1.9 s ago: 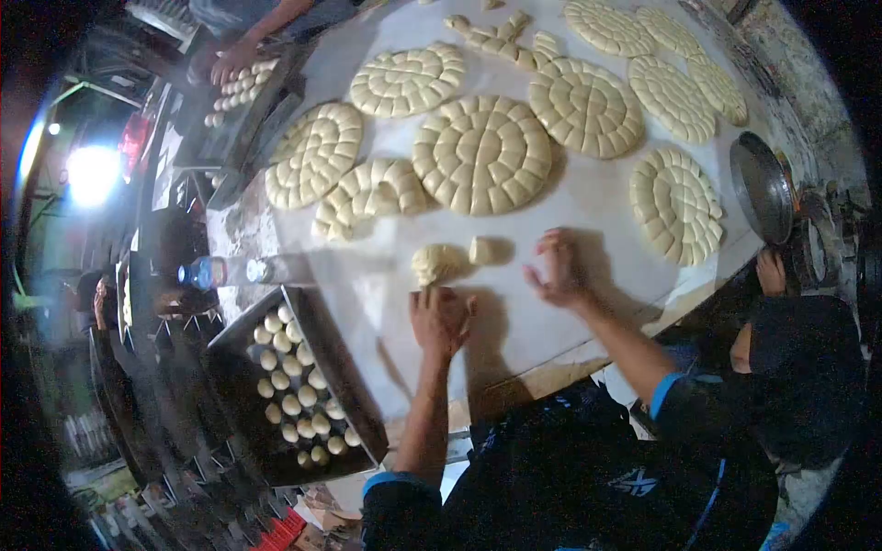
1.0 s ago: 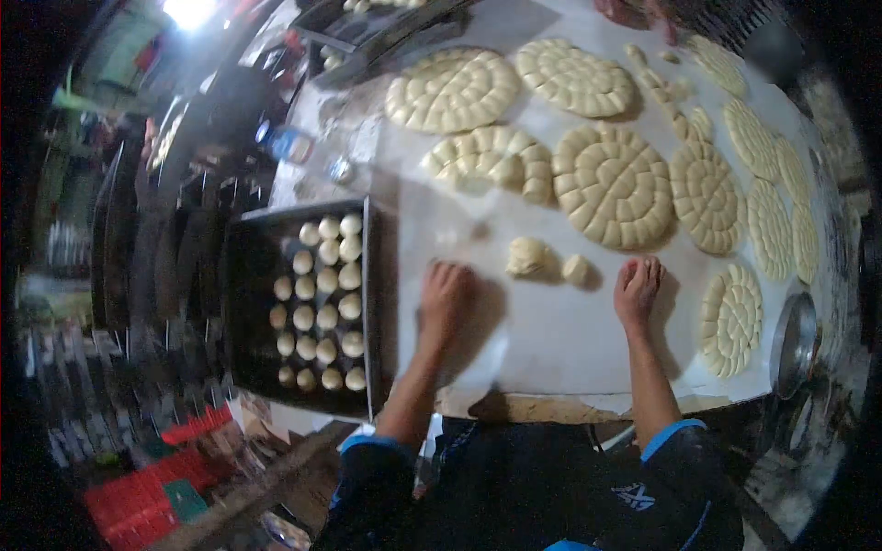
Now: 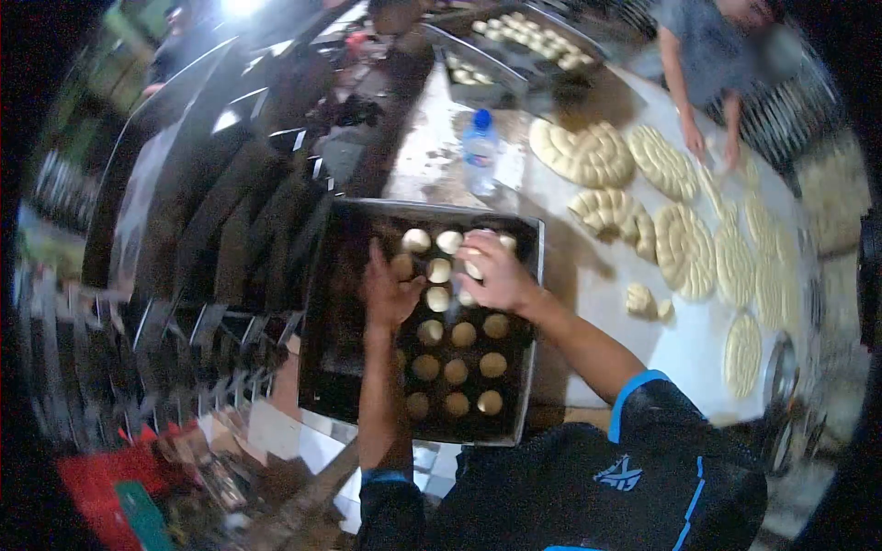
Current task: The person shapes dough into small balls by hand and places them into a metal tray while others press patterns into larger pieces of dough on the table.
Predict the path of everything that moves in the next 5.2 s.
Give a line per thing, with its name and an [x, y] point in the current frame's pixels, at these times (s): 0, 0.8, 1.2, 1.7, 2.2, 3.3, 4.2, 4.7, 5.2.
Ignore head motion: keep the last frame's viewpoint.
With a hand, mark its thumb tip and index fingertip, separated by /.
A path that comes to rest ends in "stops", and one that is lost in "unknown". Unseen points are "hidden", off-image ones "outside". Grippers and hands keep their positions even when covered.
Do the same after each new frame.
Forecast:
small dough ball: [394, 289] [425, 303] [443, 311] stops
small dough ball: hidden [568, 209] [538, 287] [667, 408] [686, 382] [696, 349] [696, 331] [696, 360] [364, 388]
small dough ball: hidden hidden [566, 271] [607, 300] [589, 259] [610, 336] [569, 332] [558, 414] [321, 393]
left hand: [418, 279]/[379, 241] [595, 207]/[582, 203] [548, 298]/[527, 290] [622, 395]/[615, 376] [593, 274]/[573, 263] [613, 339]/[612, 331] [581, 332]/[580, 323] [564, 411]/[568, 394] [333, 386]/[329, 372]
right hand: [470, 272]/[469, 254] [711, 352]/[712, 352] [706, 346]/[705, 347] [679, 401]/[675, 397] [701, 374]/[698, 374] [694, 351]/[697, 347] [697, 321]/[700, 319] [687, 346]/[686, 352] [367, 407]/[363, 395]

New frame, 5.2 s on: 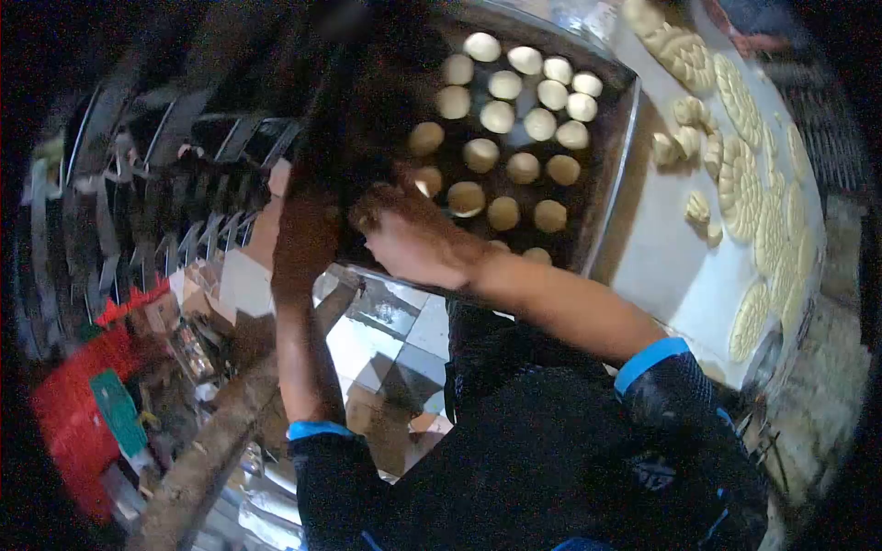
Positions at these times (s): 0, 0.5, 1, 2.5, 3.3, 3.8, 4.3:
rough lump of dough: [697, 208] [697, 208] [697, 208] [697, 208] [697, 208] [693, 208] [717, 280]
small dough ball: [664, 149] [664, 149] [642, 209] [705, 285] [679, 220] [685, 271] [741, 278]
small dough ball: [675, 147] [675, 147] [633, 213] [707, 302] [735, 280] [717, 247] [746, 302]
left hand: [330, 213]/[327, 192] [667, 134]/[682, 97] [656, 211]/[646, 185] [706, 286]/[703, 280] [680, 226]/[685, 218] [683, 279]/[683, 270] [744, 271]/[738, 261]
right hand: [378, 243]/[375, 225] [731, 284]/[733, 284] [733, 289]/[735, 290] [706, 299]/[714, 295] [732, 272]/[737, 269] [715, 227]/[718, 224] [741, 267]/[738, 266]

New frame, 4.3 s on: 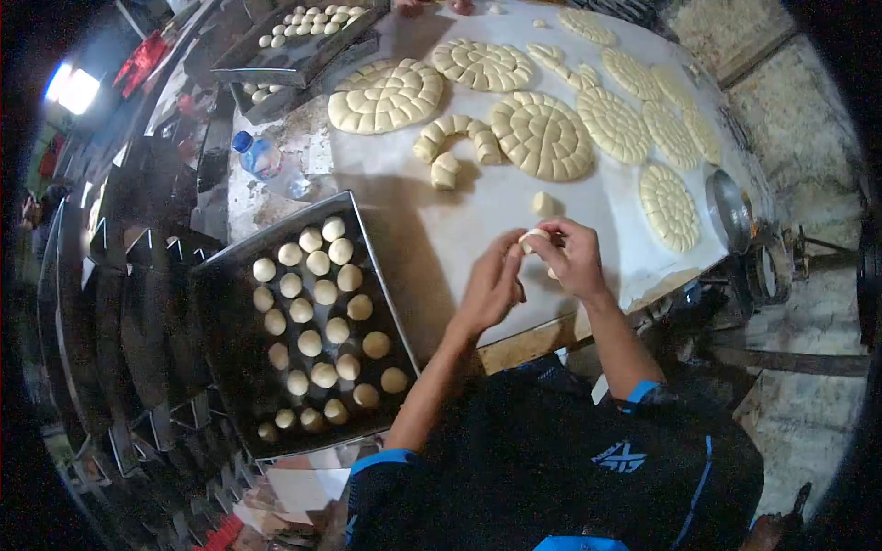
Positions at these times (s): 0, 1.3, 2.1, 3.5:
rough lump of dough: [549, 253] [498, 232] stops
small dough ball: [507, 270] [533, 386] [510, 297] [477, 280]
small dough ball: [569, 256] [567, 374] [605, 249] [571, 224]
left hand: [518, 252]/[520, 241] [548, 377]/[547, 352] [518, 285]/[512, 278] [486, 279]/[483, 262]
right hand: [530, 240]/[534, 238] [554, 375]/[549, 369] [593, 243]/[601, 242] [564, 212]/[564, 209]

